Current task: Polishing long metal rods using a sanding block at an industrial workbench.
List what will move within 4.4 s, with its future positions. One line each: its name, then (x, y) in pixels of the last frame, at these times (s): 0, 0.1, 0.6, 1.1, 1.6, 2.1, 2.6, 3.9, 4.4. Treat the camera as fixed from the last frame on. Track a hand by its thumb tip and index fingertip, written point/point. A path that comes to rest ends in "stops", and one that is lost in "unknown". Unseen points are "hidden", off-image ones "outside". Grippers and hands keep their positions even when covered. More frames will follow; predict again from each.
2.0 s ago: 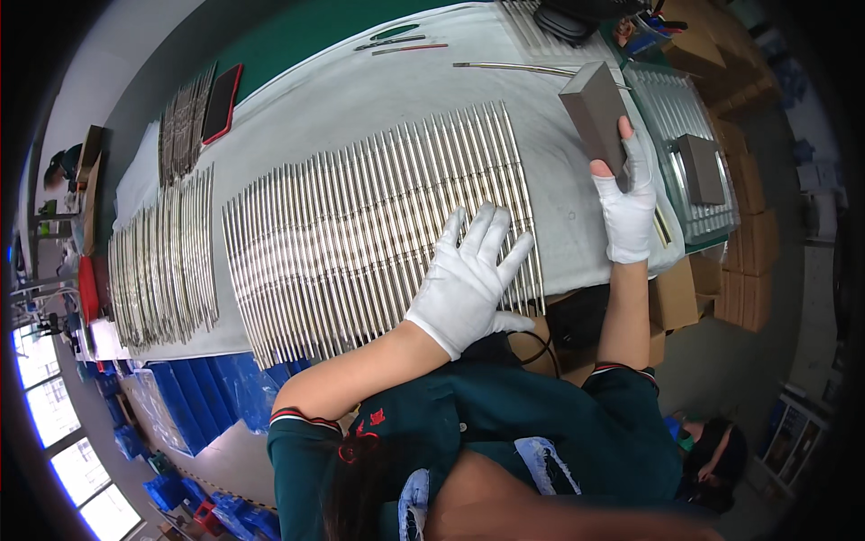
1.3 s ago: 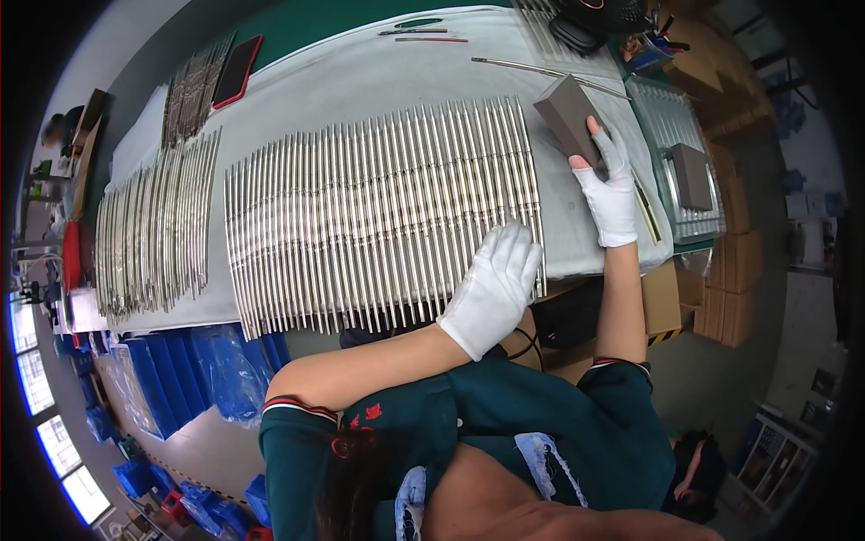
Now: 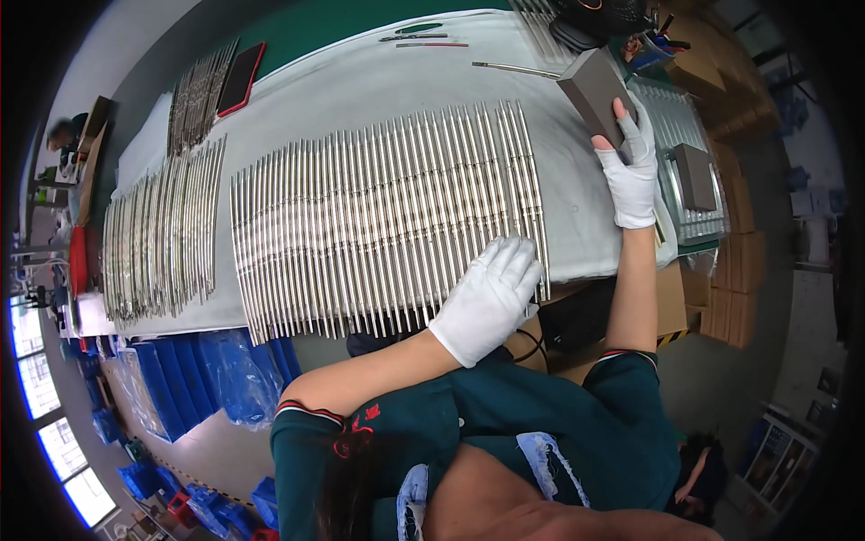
gray sanding block: (595, 95) (598, 94) (593, 99) (579, 108) (549, 125) (531, 145) (498, 151) (551, 59) (464, 63)
left hand: (535, 311)/(540, 262) (532, 314)/(541, 259) (545, 307)/(553, 247) (531, 283)/(540, 238) (544, 315)/(549, 259) (538, 318)/(541, 274) (538, 318)/(540, 274) (537, 312)/(546, 257) (545, 308)/(552, 264)
right hand: (590, 141)/(613, 101) (588, 143)/(613, 105) (586, 144)/(610, 105) (575, 150)/(593, 108) (568, 172)/(561, 130) (547, 180)/(526, 146) (541, 192)/(518, 157) (569, 101)/(573, 62) (479, 88)/(475, 60)

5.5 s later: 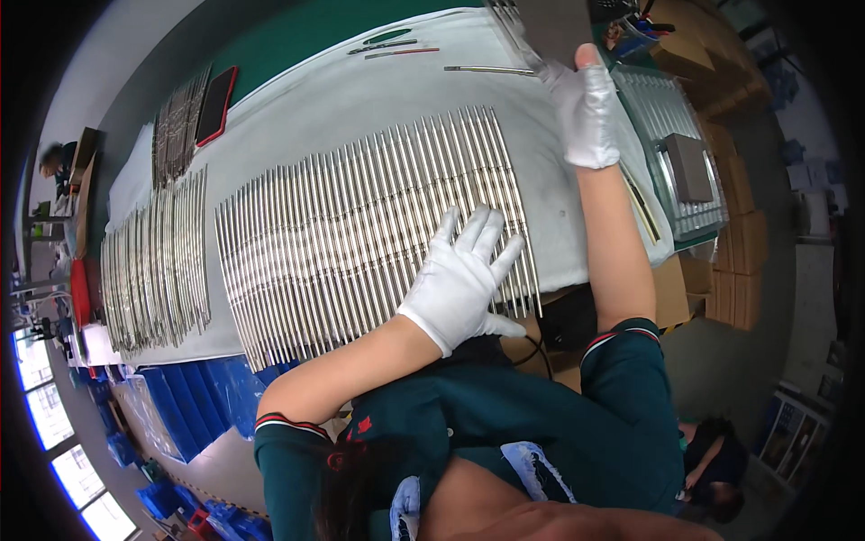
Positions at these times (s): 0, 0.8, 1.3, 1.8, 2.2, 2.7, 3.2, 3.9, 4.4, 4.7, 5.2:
gray sanding block: (554, 27) (586, 42) (580, 36) (569, 37) (564, 36) (549, 35) (560, 39) (560, 33) (546, 28) (508, 31) (496, 36)
bunch of shiny metal rods: (499, 197) (496, 201) (537, 195) (551, 200) stops
bunch of shiny metal rods: (453, 199) (453, 199) (453, 199) (464, 202) (475, 199) (477, 203) (510, 206) stops
bunch of shiny metal rods: (406, 220) (406, 220) (406, 220) (406, 220) (406, 220) (406, 220) (402, 220) (430, 209) (429, 211) (464, 197) (460, 213)
left hand: (516, 328)/(513, 236) (516, 347)/(519, 258) (540, 352)/(556, 260) (495, 340)/(494, 246) (511, 340)/(514, 247) (513, 348)/(521, 255) (447, 343)/(423, 247) (479, 347)/(473, 253) (488, 344)/(480, 252) (509, 307)/(495, 221) (522, 314)/(524, 248)
right hand: (580, 47)/(550, 16) (625, 47)/(587, 22) (613, 44)/(581, 26) (611, 44)/(578, 22) (599, 50)/(563, 26) (585, 47)/(546, 24) (594, 46)/(557, 22) (592, 48)/(557, 29) (574, 51)/(546, 33) (525, 64)/(538, 29) (509, 70)/(526, 31)

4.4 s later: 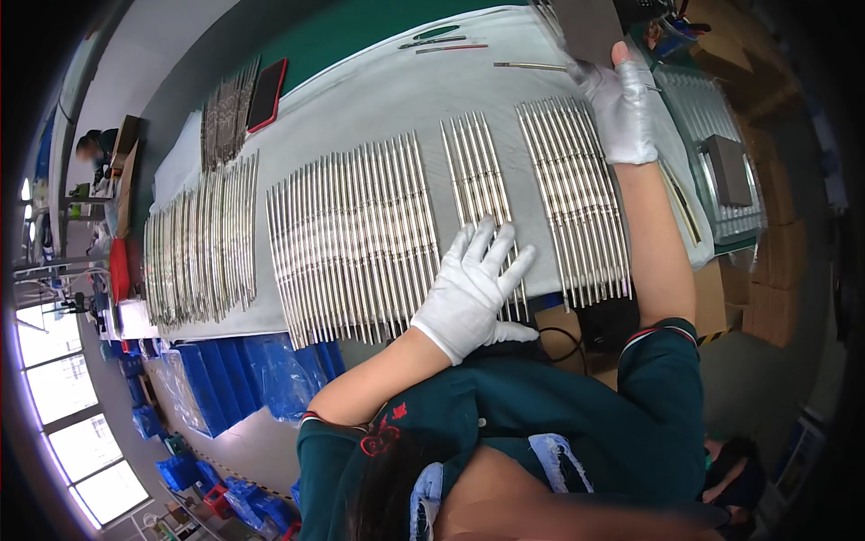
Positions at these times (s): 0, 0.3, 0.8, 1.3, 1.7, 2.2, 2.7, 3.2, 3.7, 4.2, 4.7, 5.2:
gray sanding block: (589, 27) (554, 29) (543, 34) (528, 57) (525, 161) (556, 147) (618, 85) (597, 98) (540, 170) (571, 152) (547, 159) (569, 148)
bunch of shiny metal rods: (558, 200) (558, 200) (558, 200) (556, 204) (563, 219) (557, 208) (554, 203) (554, 202) (563, 226) (559, 216) stops
bunch of shiny metal rods: (481, 200) (515, 187) (512, 203) (506, 217) stops
left hand: (531, 336)/(528, 244) (553, 301)/(544, 214) (566, 309)/(570, 243) (575, 320)/(571, 259) (580, 325)/(581, 267) (576, 325)/(575, 275) (568, 319)/(572, 258) (570, 292)/(578, 247) (582, 328)/(583, 281) (584, 328)/(582, 290) stops
right hand: (617, 50)/(590, 32) (572, 62)/(582, 28) (556, 67)/(570, 30) (551, 100)/(545, 59) (569, 195)/(543, 171) (587, 178)/(560, 150) (624, 129)/(639, 90) (606, 142)/(615, 100) (587, 200)/(561, 177) (596, 190)/(570, 161) stops

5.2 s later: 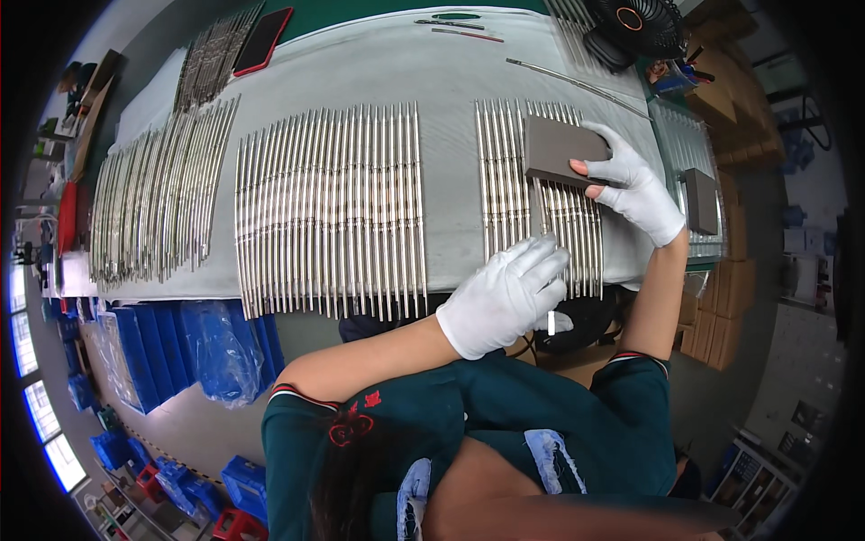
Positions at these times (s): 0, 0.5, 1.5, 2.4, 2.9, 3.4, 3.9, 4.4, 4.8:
gray sanding block: (564, 151) (551, 160) (640, 112) (585, 155) (574, 154) (633, 66) (597, 73) (639, 72) (652, 76)
bunch of shiny metal rods: (584, 214) (584, 214) (584, 214) (584, 214) (584, 214) (584, 214) (581, 198) (580, 201) (579, 191)
bunch of shiny metal rods: (553, 208) (553, 215) (548, 200) (546, 193) (546, 193) (546, 193) (542, 193) (519, 189) (518, 190)
bunch of shiny metal rods: (506, 199) (506, 199) (506, 199) (506, 169) (504, 176) (504, 181) (498, 190) (472, 190) (471, 190)
left hand: (556, 329)/(556, 285) (553, 329)/(552, 288) (541, 323)/(564, 267) (536, 277)/(534, 203) (546, 278)/(547, 215) (548, 303)/(558, 226) (543, 332)/(574, 262) (519, 348)/(552, 263) (593, 331)/(611, 249)
right hand: (581, 199)/(567, 163) (581, 210)/(567, 174) (626, 147)/(653, 123) (597, 195)/(591, 162) (577, 190)/(562, 156) (632, 95)/(629, 74) (635, 105)/(590, 79) (672, 116)/(633, 77) (684, 118)/(645, 79)

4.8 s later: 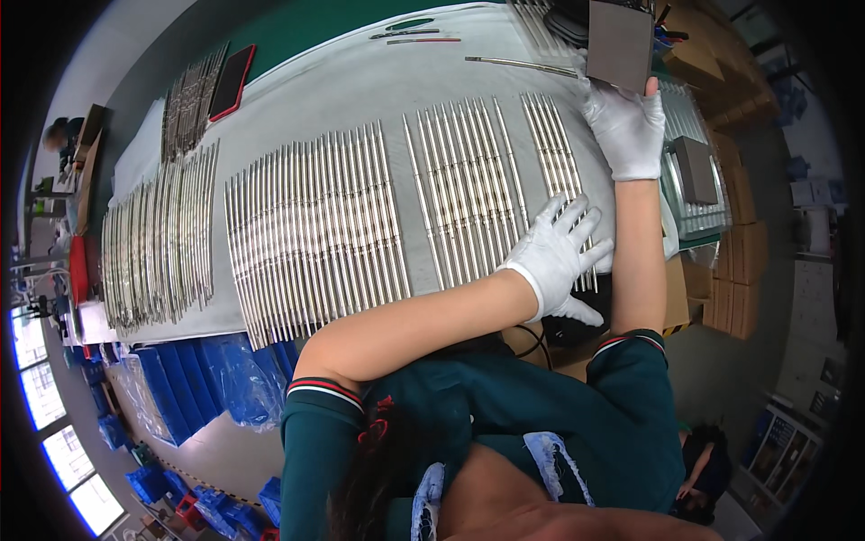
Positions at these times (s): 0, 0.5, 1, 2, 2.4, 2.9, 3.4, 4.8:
gray sanding block: (619, 46) (610, 49) (615, 49) (603, 47) stops
bunch of shiny metal rods: (561, 181) (538, 191) (553, 182) (566, 189) stops
bunch of shiny metal rods: (495, 189) (495, 189) (495, 189) (495, 189) (489, 194) (510, 188) (489, 193) (529, 199)
bunch of shiny metal rods: (449, 197) (449, 197) (449, 197) (449, 197) (446, 201) (439, 204) (444, 198) (503, 205)
left hand: (595, 324)/(605, 235) (550, 340)/(555, 246) (584, 331)/(597, 245) (573, 358)/(601, 269) (505, 344)/(513, 253) (543, 336)/(561, 252) (509, 347)/(519, 258) (499, 329)/(496, 250)
right hand: (660, 85)/(613, 51) (651, 85)/(605, 51) (655, 87)/(610, 51) (643, 82)/(596, 52) stops

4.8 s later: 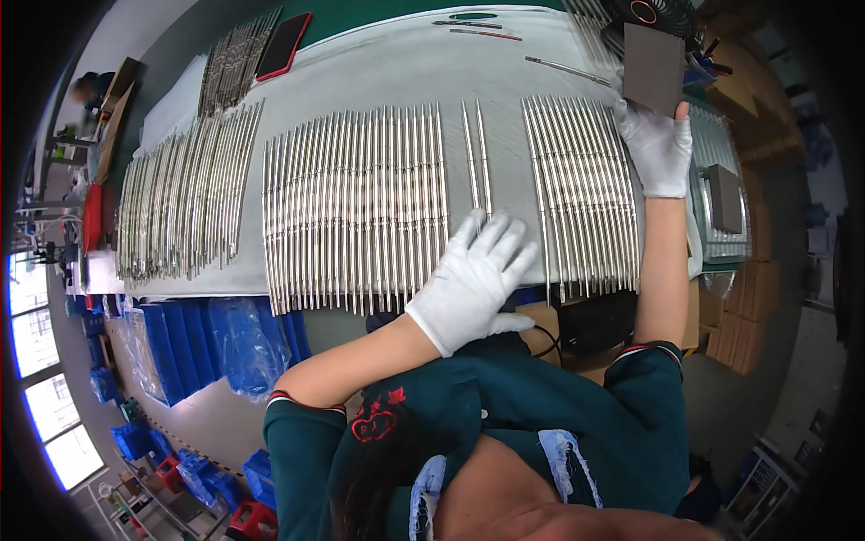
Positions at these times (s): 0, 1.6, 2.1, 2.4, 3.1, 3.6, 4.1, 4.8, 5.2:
gray sanding block: (653, 69) (530, 144) (600, 68) (622, 74) (625, 75) (626, 76) (622, 73) (618, 73) (599, 144)
left hand: (526, 324)/(535, 245) (514, 313)/(506, 273) (509, 322)/(513, 259) (502, 316)/(489, 219) (543, 315)/(543, 243) (590, 313)/(603, 248) (592, 295)/(598, 240) (592, 278)/(597, 236) (593, 317)/(603, 269)
right hand: (686, 111)/(648, 72) (549, 185)/(519, 148) (602, 113)/(618, 72) (618, 108)/(638, 81) (618, 106)/(642, 81) (617, 104)/(642, 80) (612, 105)/(636, 78) (610, 107)/(632, 81) (615, 176)/(604, 140)

